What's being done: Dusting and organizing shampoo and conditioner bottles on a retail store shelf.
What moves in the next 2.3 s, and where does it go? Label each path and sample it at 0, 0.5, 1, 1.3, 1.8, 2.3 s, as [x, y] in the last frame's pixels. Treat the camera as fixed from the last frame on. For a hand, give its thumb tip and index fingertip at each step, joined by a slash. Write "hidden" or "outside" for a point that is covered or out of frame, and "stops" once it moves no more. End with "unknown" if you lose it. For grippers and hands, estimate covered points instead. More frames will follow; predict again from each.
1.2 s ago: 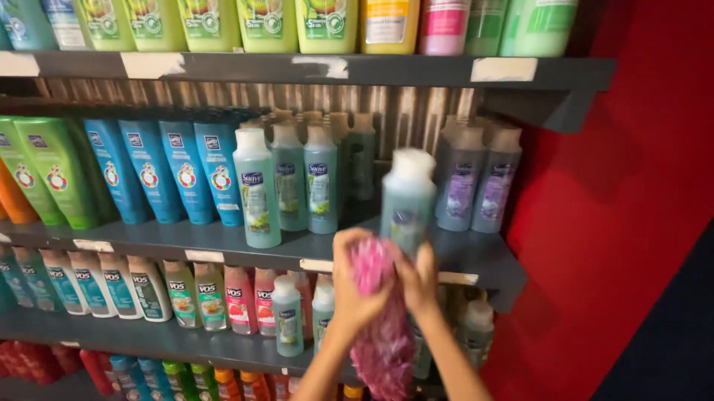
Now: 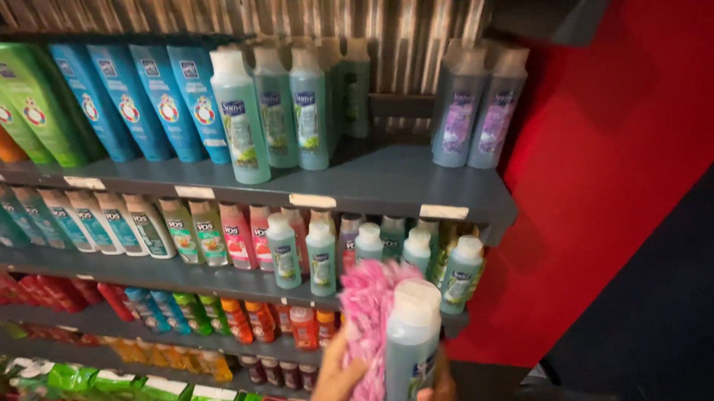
pink fluffy duster: [366, 332] [387, 355] [405, 351] [367, 342] [240, 290] [155, 189]
light blue Suave bottle: hidden [441, 338] [422, 309] [419, 344] [269, 228] [181, 123]
left hand: [364, 363]/[353, 323] [369, 369]/[363, 341] [394, 371]/[380, 343] [380, 373]/[354, 322] [260, 275]/[210, 236] [166, 148]/[106, 114]

